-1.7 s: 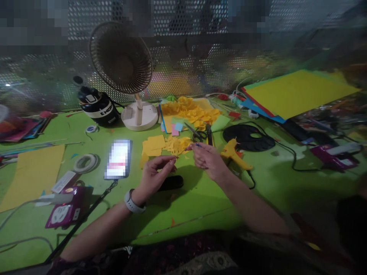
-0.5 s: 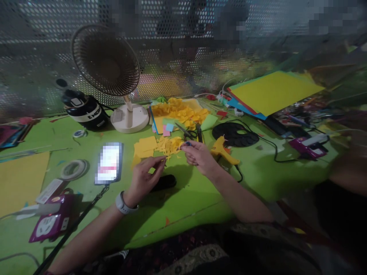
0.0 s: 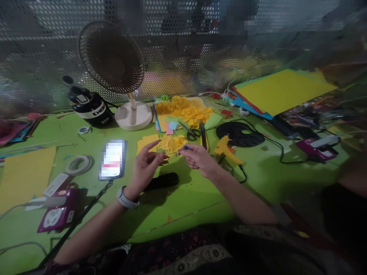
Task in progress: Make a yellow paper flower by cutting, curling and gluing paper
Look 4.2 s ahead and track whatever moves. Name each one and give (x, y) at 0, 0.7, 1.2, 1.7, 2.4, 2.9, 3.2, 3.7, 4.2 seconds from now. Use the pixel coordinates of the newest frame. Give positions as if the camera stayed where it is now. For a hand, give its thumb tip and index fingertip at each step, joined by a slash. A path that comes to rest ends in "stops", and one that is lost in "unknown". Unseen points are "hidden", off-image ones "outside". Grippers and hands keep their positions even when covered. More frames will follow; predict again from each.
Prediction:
blue-handled quilling tool: (186, 147) (182, 151) (183, 154) (181, 154) (179, 158) (182, 158) (181, 164) (187, 155) (186, 158)
narrow yellow paper strip: (171, 154) (171, 158) (171, 157) (172, 159) (171, 162) (171, 166) (172, 173) (170, 160) (169, 158)
left hand: (164, 155)/(161, 144) (170, 162)/(171, 156) (169, 160)/(169, 154) (168, 163)/(168, 153) (166, 165)/(171, 156) (165, 171)/(170, 161) (165, 172)/(170, 159) (167, 157)/(168, 164) (165, 158)/(167, 166)
right hand: (178, 152)/(180, 155) (173, 156)/(178, 159) (172, 157)/(177, 161) (171, 159)/(175, 163) (170, 164)/(174, 167) (174, 163)/(171, 162) (171, 172)/(172, 172) (173, 159)/(171, 158) (173, 159)/(169, 155)

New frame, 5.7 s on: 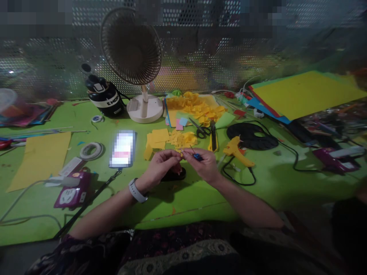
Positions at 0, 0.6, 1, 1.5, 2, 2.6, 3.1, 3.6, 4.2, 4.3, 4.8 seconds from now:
blue-handled quilling tool: (197, 157) (200, 151) (190, 159) (192, 155) (193, 154) (191, 155) (191, 156) (186, 158) (186, 164) (187, 167) (182, 160)
narrow yellow paper strip: (182, 155) (181, 148) (171, 140) (174, 142) (177, 148) (176, 150) (177, 150) (181, 151) (185, 148) (185, 148) (180, 147)
left hand: (182, 158)/(181, 159) (178, 151)/(178, 152) (172, 145)/(172, 146) (175, 147)/(174, 148) (178, 151)/(177, 150) (178, 151)/(176, 151) (178, 150)/(174, 154) (179, 151)/(177, 153) (181, 154)/(179, 157) (180, 152)/(178, 156) (172, 145)/(169, 151)
right hand: (184, 154)/(180, 153) (189, 147)/(186, 148) (182, 158)/(182, 164) (185, 152)/(188, 160) (185, 151)/(190, 160) (184, 153)/(186, 162) (183, 153)/(187, 164) (181, 157)/(177, 164) (191, 143)/(190, 144) (189, 142)/(190, 143) (188, 146)/(190, 140)

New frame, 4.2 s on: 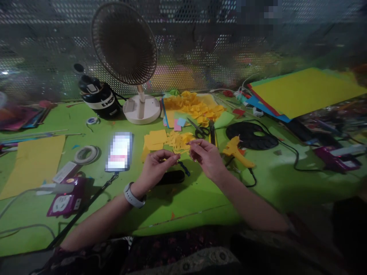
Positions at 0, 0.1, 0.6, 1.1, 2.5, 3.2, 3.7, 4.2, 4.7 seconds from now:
blue-handled quilling tool: (184, 168) (186, 170) (180, 163) (186, 158) (186, 158) (184, 158) (186, 156) stops
narrow yellow paper strip: (183, 151) (183, 151) (178, 150) (172, 153) (173, 154) (172, 154) (172, 151) (174, 153) (174, 156)
left hand: (179, 157)/(177, 160) (178, 156)/(176, 159) (169, 148)/(166, 154) (173, 150)/(170, 151) (173, 151)/(170, 151) (172, 151)/(170, 154) (174, 152)/(172, 151) (174, 153)/(172, 153) (173, 152)/(170, 155)
right hand: (189, 145)/(189, 146) (188, 144)/(188, 145) (187, 149)/(189, 142) (180, 158)/(176, 156) (180, 158)/(176, 158) (177, 161)/(176, 159) (180, 158)/(177, 159) (179, 160)/(176, 160) (179, 160)/(175, 155)

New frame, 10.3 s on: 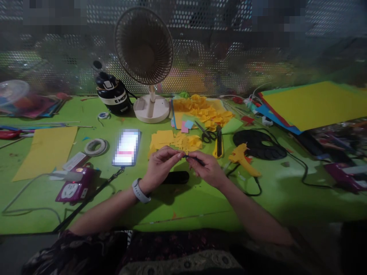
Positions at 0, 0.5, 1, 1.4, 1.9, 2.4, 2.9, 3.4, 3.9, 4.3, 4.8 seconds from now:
narrow yellow paper strip: (186, 154) (185, 154) (184, 153) (184, 155) (181, 153) (182, 153) (182, 154) (182, 154) (180, 152) stops
left hand: (183, 155)/(182, 156) (183, 156)/(181, 157) (182, 155)/(179, 155) (182, 155)/(180, 154) (179, 151)/(178, 152) (180, 152)/(178, 152) (181, 153)/(179, 152) (180, 152)/(178, 151) (178, 149)/(176, 149) (176, 147)/(175, 146) (175, 146)/(173, 145)

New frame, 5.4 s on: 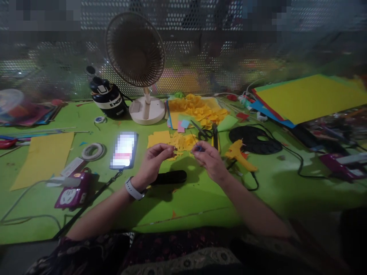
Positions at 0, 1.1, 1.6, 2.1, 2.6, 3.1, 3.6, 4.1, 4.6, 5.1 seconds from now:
blue-handled quilling tool: (200, 149) (202, 151) (202, 151) (194, 158) (194, 159) stops
left hand: (173, 148)/(172, 151) (187, 163)/(187, 163) (181, 157)/(183, 158) (179, 153)/(180, 154) (180, 155)/(181, 158) (181, 156)/(181, 159) (180, 157)/(179, 160) (177, 153)/(174, 157) (177, 153)/(176, 153) (176, 153)/(176, 154)
right hand: (192, 152)/(192, 152) (190, 151)/(190, 153) (191, 148)/(190, 153) (185, 155)/(183, 159) (185, 157)/(182, 161) (186, 159)/(183, 165) (184, 160)/(185, 169) (183, 161)/(176, 155) (184, 160)/(176, 156) (185, 159)/(178, 156)

